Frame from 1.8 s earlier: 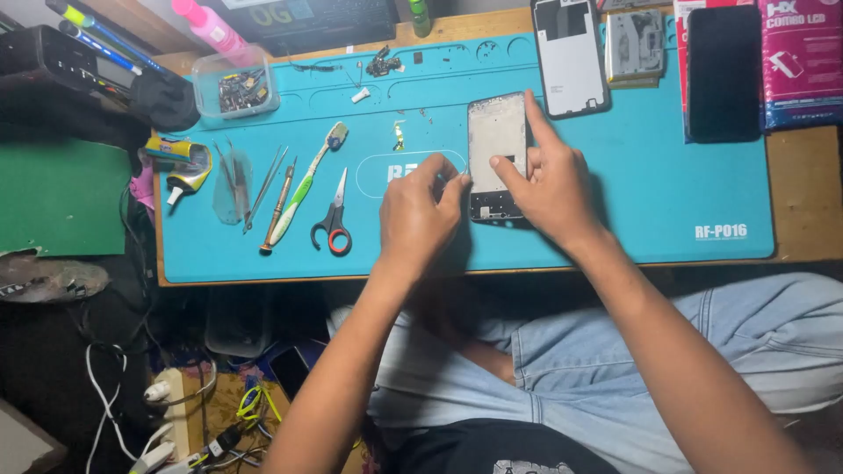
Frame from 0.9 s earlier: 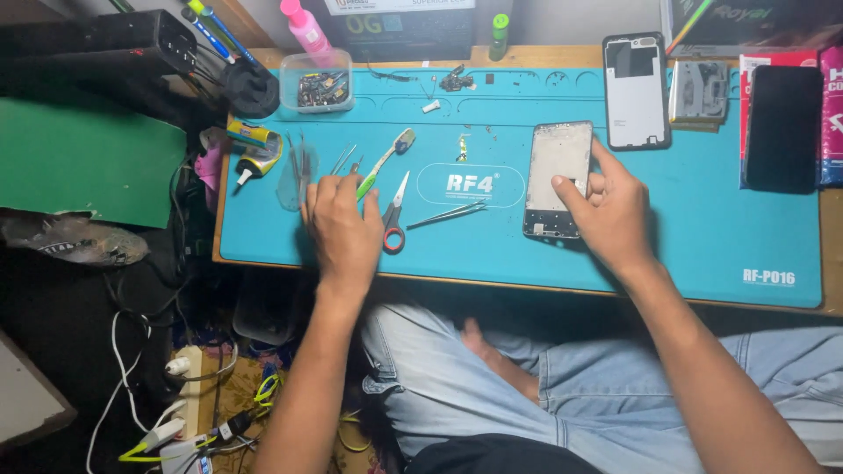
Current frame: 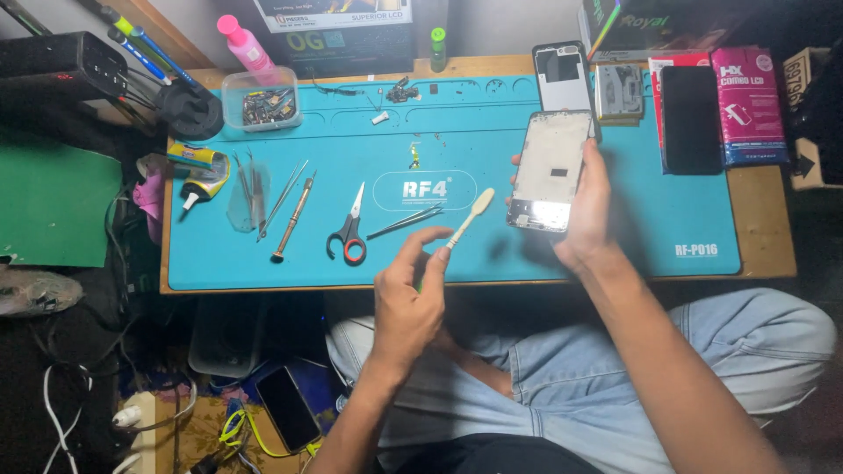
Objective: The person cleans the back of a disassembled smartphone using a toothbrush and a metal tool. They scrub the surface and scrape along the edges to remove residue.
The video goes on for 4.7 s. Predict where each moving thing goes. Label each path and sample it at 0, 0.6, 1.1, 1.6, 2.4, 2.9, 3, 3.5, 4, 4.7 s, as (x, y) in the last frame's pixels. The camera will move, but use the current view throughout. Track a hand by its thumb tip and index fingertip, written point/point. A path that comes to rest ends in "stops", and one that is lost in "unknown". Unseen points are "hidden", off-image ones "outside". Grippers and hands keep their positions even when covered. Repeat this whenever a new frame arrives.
disassembled phone frame: (549, 171) (548, 207) (566, 212) (569, 217) (573, 220) (568, 216) (569, 209) (585, 159) (593, 162) (541, 207)
green and white toothbrush: (445, 249) (471, 252) (461, 229) (453, 224) (470, 229) (464, 227) (501, 259) (488, 233) (506, 242) (482, 206)
left hand: (443, 253)/(453, 238) (462, 266)/(482, 250) (450, 244)/(470, 231) (444, 241)/(463, 225) (458, 247)/(478, 228) (458, 239)/(477, 221) (489, 271)/(511, 259) (479, 247)/(497, 229) (496, 265)/(511, 239) (477, 216)/(491, 195)
right hand: (583, 138)/(533, 141) (545, 165)/(521, 196) (548, 170)/(527, 210) (553, 174)/(528, 217) (562, 174)/(535, 213) (558, 172)/(528, 209) (567, 163)/(538, 196) (628, 123)/(570, 131) (639, 138)/(585, 133) (550, 164)/(511, 184)

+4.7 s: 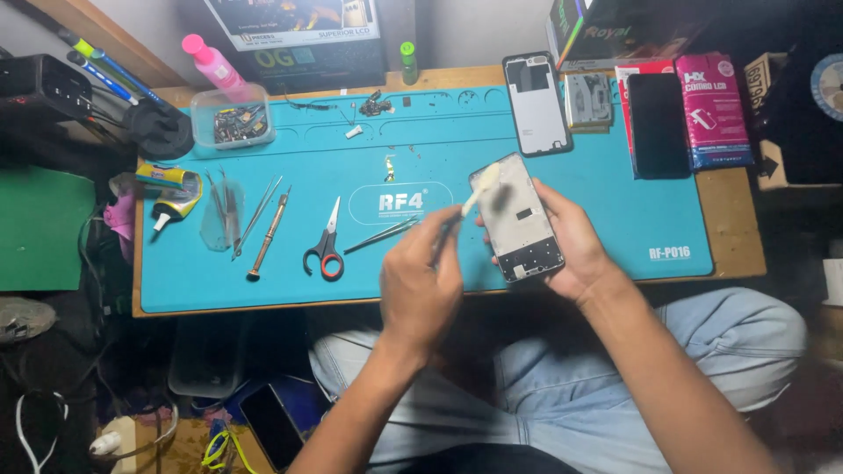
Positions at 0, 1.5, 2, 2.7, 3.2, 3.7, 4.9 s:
disassembled phone frame: (516, 219) (561, 188) (585, 186) (519, 181) (629, 161) (640, 157) (628, 159)
green and white toothbrush: (457, 220) (298, 222) stops
curved metal tweezers: (382, 236) (391, 219) (393, 210) (425, 220) (430, 204) stops
left hand: (451, 231)/(465, 210) (388, 229)/(385, 224) (396, 217)/(390, 203) (422, 234)/(420, 232) (523, 290)/(521, 239) (564, 274)/(551, 209) (491, 262)/(485, 200)
right hand: (523, 176)/(487, 197) (557, 163)/(553, 173) (590, 168)/(586, 159) (514, 162)/(527, 159) (642, 152)/(657, 140) (653, 152)/(669, 141) (638, 150)/(649, 142)

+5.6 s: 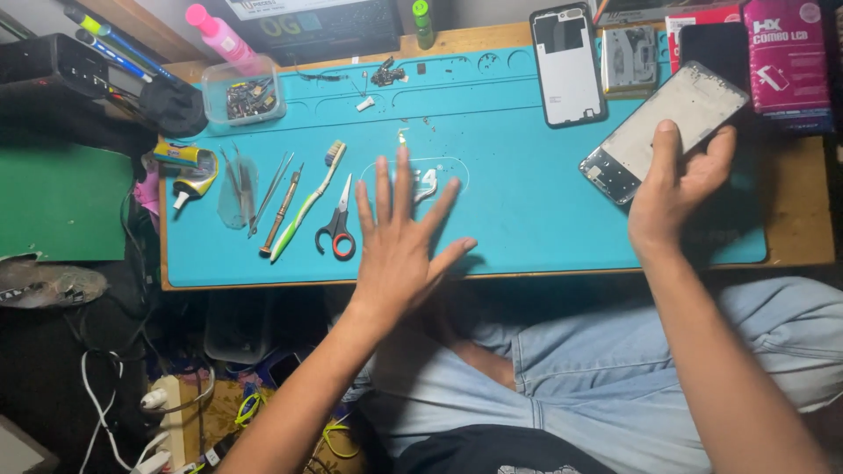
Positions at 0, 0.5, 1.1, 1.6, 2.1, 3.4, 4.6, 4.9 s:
disassembled phone frame: (663, 134) (658, 132) (661, 132) (653, 136) (517, 168) (506, 175) (501, 159) (503, 158)
curved metal tweezers: (421, 192) (421, 192) (421, 192) (402, 198) (387, 203) (403, 229) (429, 218) (435, 214)
left hand: (473, 241)/(459, 177) (532, 209)/(507, 144) (534, 211)/(502, 142) (469, 195)/(451, 141) (401, 207)/(398, 202) (444, 228)/(438, 236) (452, 219)/(441, 230) (453, 215)/(440, 226)
right hand: (673, 124)/(690, 119) (668, 121)/(683, 117) (674, 122)/(686, 118) (664, 127)/(679, 120) (507, 155)/(524, 138) (503, 162)/(542, 100) (501, 148)/(531, 88) (502, 147)/(531, 88)

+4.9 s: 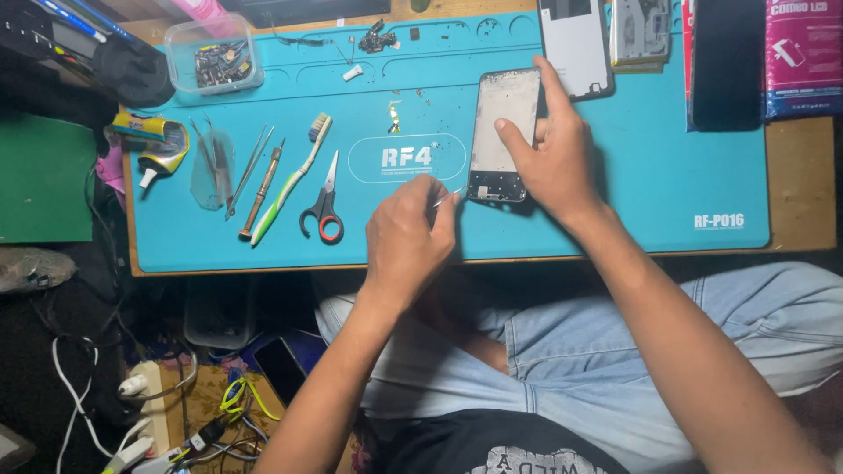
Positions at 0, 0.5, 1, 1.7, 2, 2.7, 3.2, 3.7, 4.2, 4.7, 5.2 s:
curved metal tweezers: (441, 201) (437, 201) (431, 200) (411, 203) (409, 202) (431, 206) (438, 200) (439, 201) (358, 178) (322, 175) (322, 175)
thin straight metal tweezers: (249, 171) (249, 171) (249, 171) (249, 171) (249, 171) (249, 171) (249, 171) (249, 171) (249, 171) (253, 154) (360, 179)
left hand: (450, 197)/(437, 209) (449, 195)/(435, 214) (445, 196)/(432, 208) (425, 199)/(417, 213) (417, 202)/(413, 212) (442, 204)/(432, 216) (452, 197)/(437, 212) (449, 196)/(440, 212) (360, 185)/(358, 169) (247, 174)/(242, 169) (350, 196)/(356, 185)

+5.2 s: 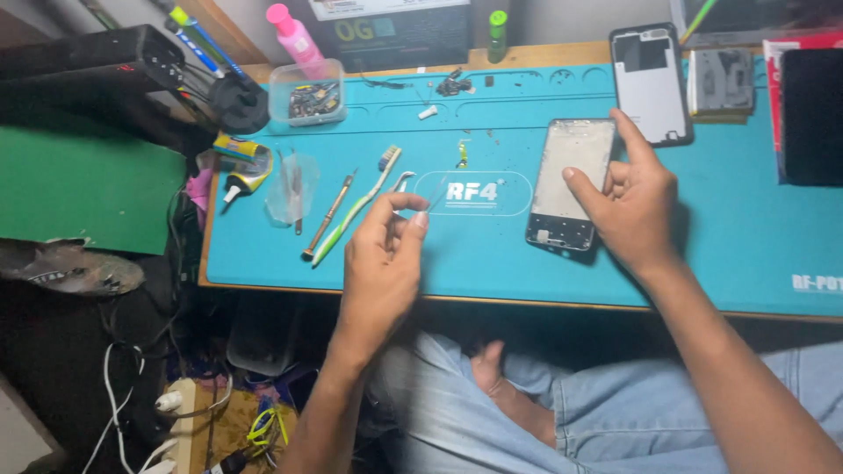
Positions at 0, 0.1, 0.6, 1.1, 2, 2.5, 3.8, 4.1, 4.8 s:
thin straight metal tweezers: (428, 207) (469, 210) (507, 238) (520, 246) (533, 215) (531, 204) (533, 163) (532, 158) (534, 147)
left hand: (418, 221)/(425, 211) (451, 226)/(458, 223) (509, 253)/(509, 248) (523, 255)/(518, 271) (536, 219)/(528, 243) (533, 208)/(529, 223) (535, 170)/(530, 189) (538, 163)/(530, 183) (531, 151)/(529, 168)

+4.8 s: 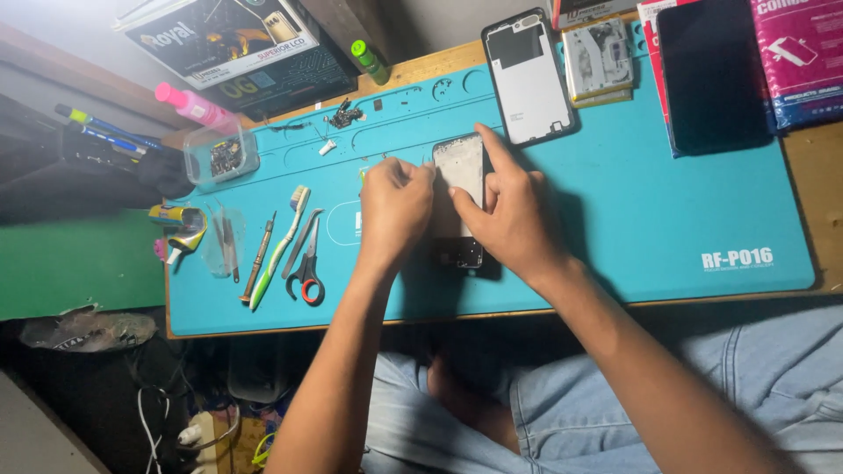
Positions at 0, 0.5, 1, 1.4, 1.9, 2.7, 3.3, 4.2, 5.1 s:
thin straight metal tweezers: (428, 162) (427, 154) (429, 232) (419, 266) (427, 277) (429, 241) (430, 225) (429, 192) (429, 158)
left hand: (419, 169)/(424, 185) (421, 160)/(419, 177) (425, 236)/(422, 255) (416, 280)/(422, 290) (421, 288)/(426, 295) (426, 249)/(428, 263) (428, 230)/(429, 246) (425, 193)/(426, 211) (423, 164)/(426, 179)

